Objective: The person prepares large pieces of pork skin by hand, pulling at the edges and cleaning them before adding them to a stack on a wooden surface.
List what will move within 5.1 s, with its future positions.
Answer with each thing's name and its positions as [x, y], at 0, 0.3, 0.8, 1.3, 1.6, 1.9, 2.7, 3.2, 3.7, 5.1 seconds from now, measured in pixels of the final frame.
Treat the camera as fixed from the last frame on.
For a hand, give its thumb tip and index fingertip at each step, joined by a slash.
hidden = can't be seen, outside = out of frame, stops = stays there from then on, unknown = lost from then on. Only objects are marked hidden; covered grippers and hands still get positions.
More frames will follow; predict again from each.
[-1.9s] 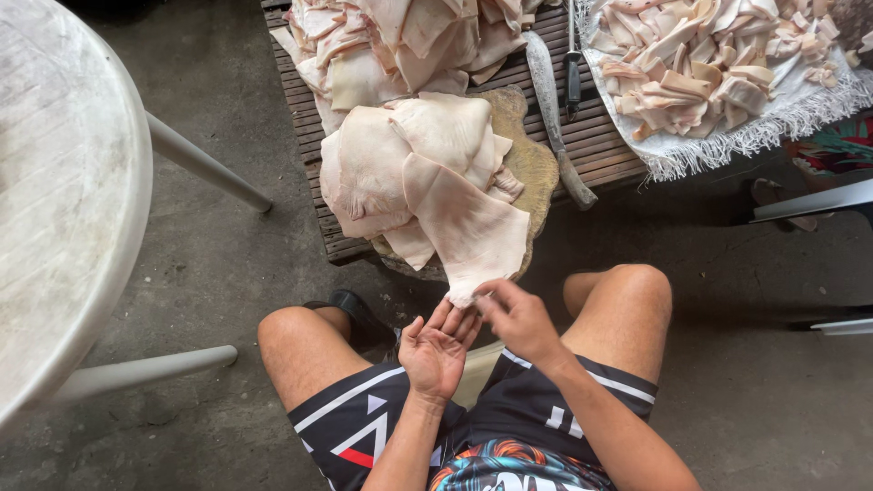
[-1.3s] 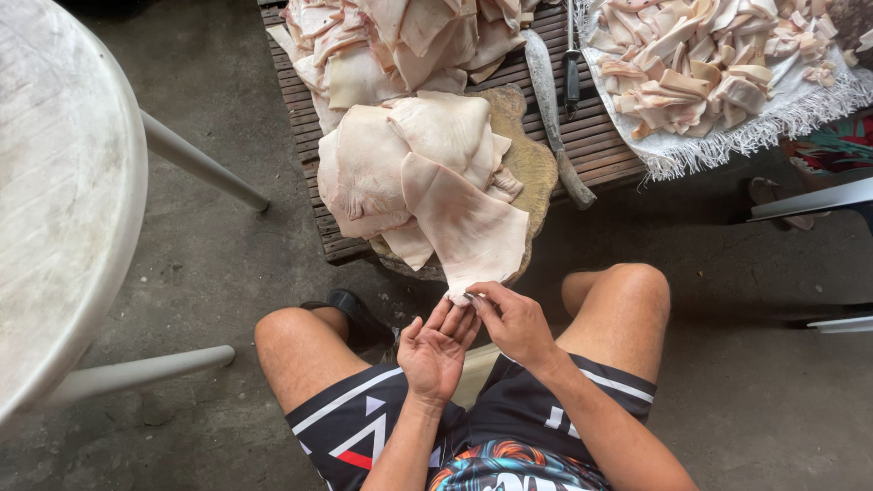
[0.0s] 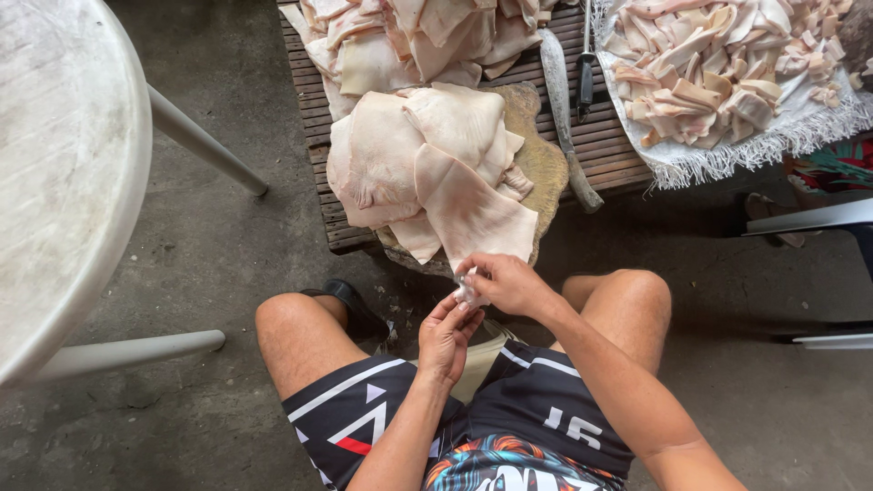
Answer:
pork skin sheet: [475, 218] [478, 216] [477, 218] [477, 221] [474, 222] [473, 222] [497, 204] [539, 50] stops
pork skin sheet: [458, 123] [458, 123] [458, 123] [458, 123] [458, 123] [458, 123] [458, 123] [458, 123] [473, 136] [517, 247]
small razor blade: [462, 278] [463, 282] [467, 279] [465, 296] [482, 281] [487, 302] hidden hidden hidden hidden
left hand: [464, 305]/[465, 291] [465, 305]/[468, 292] [467, 308]/[469, 293] [466, 308]/[469, 287] [465, 309]/[468, 290] [460, 310]/[464, 293] [555, 171]/[557, 154] [540, 43]/[534, 37] [477, 108]/[437, 107] [522, 290]/[499, 276]
right hand: [471, 281]/[462, 276] [469, 284]/[459, 280] [472, 281]/[465, 277] [471, 290]/[463, 286] [481, 282]/[469, 277] [500, 309]/[488, 301] [612, 246]/[603, 237] [612, 180]/[602, 172] [579, 213]/[570, 207] [591, 235]/[580, 230]

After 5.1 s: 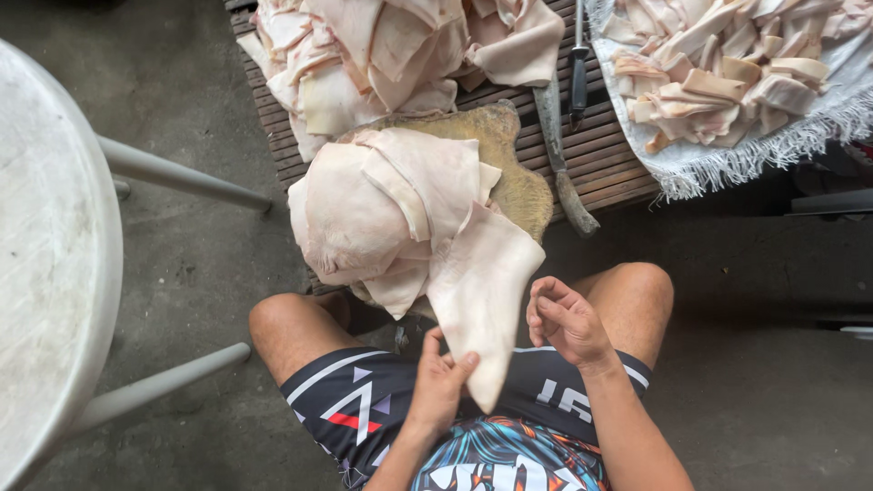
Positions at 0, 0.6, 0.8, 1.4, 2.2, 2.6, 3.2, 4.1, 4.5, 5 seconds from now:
pork skin sheet: [482, 293] [488, 277] [484, 278] [475, 275] [472, 283] [476, 278] [478, 272] [473, 275] [471, 271] [477, 274]
small razor blade: hidden hidden [461, 296] [462, 309] [455, 315] [425, 305] [419, 318] [416, 328] [412, 311] [410, 341]
left hand: [474, 355]/[457, 331] [453, 315]/[429, 320] [454, 319]/[428, 318] [456, 332]/[447, 336] [436, 341]/[437, 321] [434, 342]/[431, 314] stops
right hand: [545, 302]/[535, 295] [479, 291]/[476, 288] [469, 300]/[464, 295] [466, 314]/[464, 308] [459, 316]/[454, 311] [431, 308]/[429, 300] [423, 315]/[419, 307] [421, 326]/[417, 319] [421, 320]/[416, 310] [411, 332]/[408, 322]

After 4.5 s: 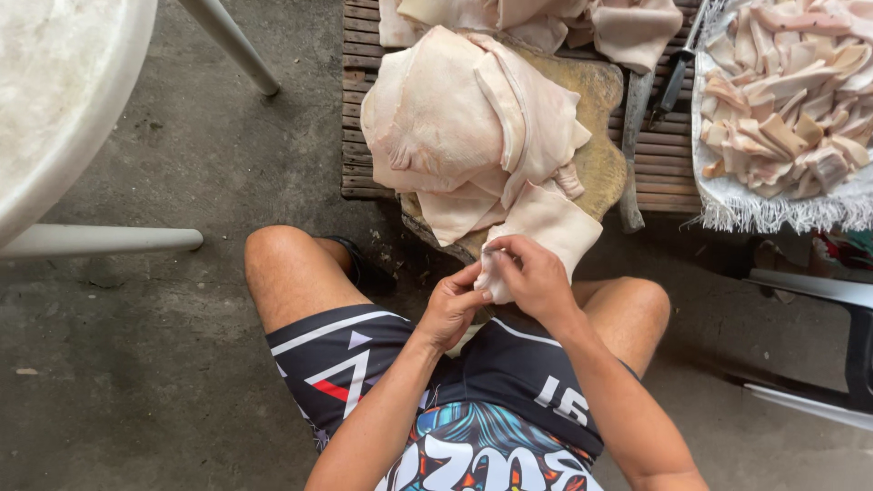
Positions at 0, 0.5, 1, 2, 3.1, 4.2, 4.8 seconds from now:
small razor blade: [490, 251] [481, 282] [493, 256] [509, 237] [511, 256] [498, 260] [493, 277]
left hand: [490, 296]/[496, 263] [492, 294]/[499, 265] [491, 303]/[497, 266] [495, 312]/[494, 256] [479, 283]/[475, 274] [493, 286]/[495, 266] [490, 286]/[494, 267]
right hand: [499, 263]/[492, 251] [487, 272]/[482, 262] [497, 265]/[491, 254] [511, 253]/[504, 238] [515, 259]/[512, 250] [507, 268]/[501, 259] [497, 275]/[489, 267]

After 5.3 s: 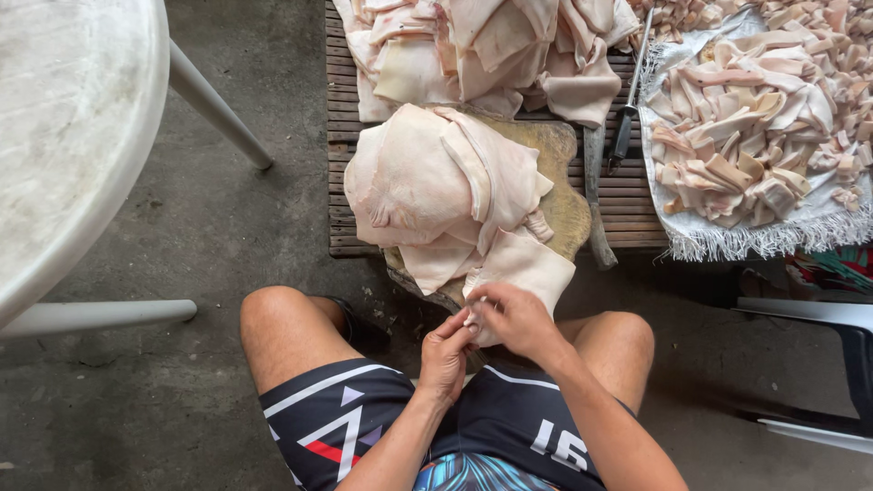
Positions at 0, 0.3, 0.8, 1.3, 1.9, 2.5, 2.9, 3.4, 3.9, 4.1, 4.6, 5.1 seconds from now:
pork skin sheet: [520, 277] [518, 279] [509, 280] [506, 274] [509, 277] [512, 276] [513, 277] [505, 282] [495, 283] [493, 285] [492, 290] [503, 290]
small razor blade: [473, 307] [473, 317] [493, 303] [510, 299] [499, 294] [477, 279] [465, 298] [496, 277] [518, 292] [528, 290] hidden hidden
left hand: [474, 328]/[477, 310] [474, 330]/[476, 309] [468, 328]/[469, 308] [485, 306]/[473, 306] [487, 296]/[487, 284] [466, 310]/[472, 293] [464, 312]/[474, 295] [460, 320]/[468, 291] [449, 300]/[462, 303] [428, 295]/[457, 300] [489, 307]/[467, 301] [598, 222]/[594, 244]
right hand: [479, 317]/[472, 306] [478, 316]/[470, 311] [497, 305]/[488, 297] [519, 303]/[510, 296] [507, 297]/[498, 287] [481, 289]/[475, 279] [474, 297]/[470, 286] [499, 283]/[491, 274] [524, 299]/[515, 292] [535, 298]/[528, 290] [599, 312]/[594, 298] [658, 306]/[654, 293]

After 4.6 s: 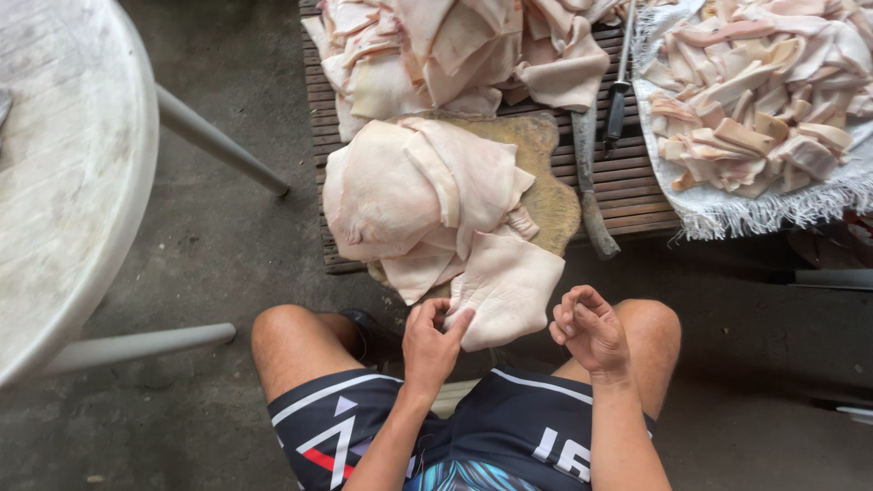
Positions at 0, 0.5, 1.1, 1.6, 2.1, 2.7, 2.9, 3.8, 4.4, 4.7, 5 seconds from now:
pork skin sheet: [505, 286] [517, 285] [592, 75] stops
pork skin sheet: [483, 175] [483, 175] [483, 175] [502, 194] [475, 288] [470, 329] [467, 320] [447, 269] stops
small razor blade: hidden hidden hidden hidden hidden [514, 316] [483, 317] [497, 318] [482, 307] [467, 297] [460, 298]
left hand: [467, 314]/[449, 308] [563, 220]/[561, 243] [513, 178]/[479, 174] [525, 175]/[519, 191] [437, 301]/[444, 302] [448, 384]/[459, 354] [456, 350]/[457, 336] [462, 253]/[483, 239] [437, 316]/[439, 303] [448, 317]/[443, 308] [431, 323]/[436, 307]
right hand: [582, 310]/[575, 296] [649, 299]/[643, 285] [640, 297]/[633, 287] [627, 294]/[621, 284] [579, 313]/[570, 303] [522, 323]/[514, 314] [490, 323]/[483, 314] [509, 327]/[502, 316] [486, 313]/[481, 305] [474, 303]/[468, 294] [464, 303]/[460, 291]

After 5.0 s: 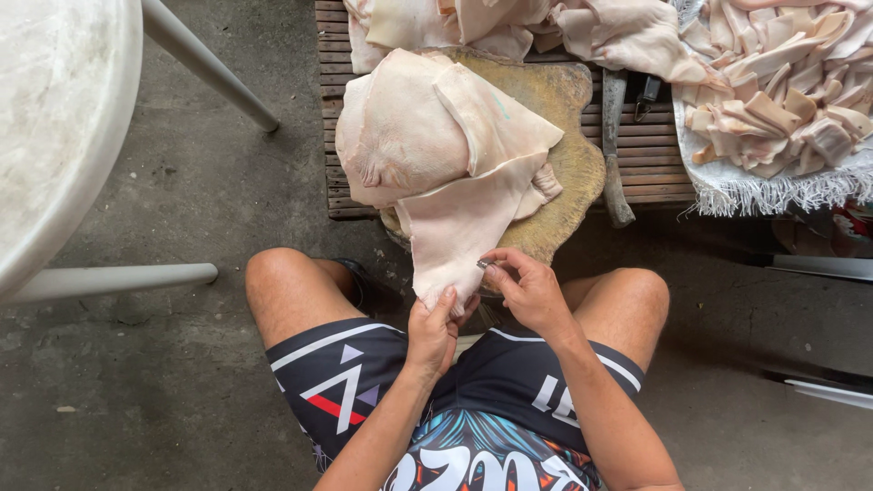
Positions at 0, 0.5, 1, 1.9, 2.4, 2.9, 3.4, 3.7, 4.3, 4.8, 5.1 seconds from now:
small razor blade: [484, 265] [478, 284] [479, 294] [468, 312] [487, 281] [468, 316] [483, 290] [469, 323] hidden hidden hidden
left hand: [449, 288]/[454, 272] [445, 288]/[457, 276] [448, 290]/[464, 280] [450, 297]/[472, 285] [449, 305]/[466, 293] [452, 299]/[473, 284] [457, 338]/[467, 298] [439, 334]/[470, 303] [384, 298]/[469, 298] stops
right hand: [489, 270]/[484, 257] [481, 286]/[475, 278] [481, 296]/[476, 283] [482, 306]/[477, 295] [491, 303]/[488, 290] [479, 314]/[472, 303] [487, 304]/[479, 293] [479, 318]/[468, 308] [462, 314]/[454, 305] [452, 322]/[446, 313] [451, 327]/[443, 318]

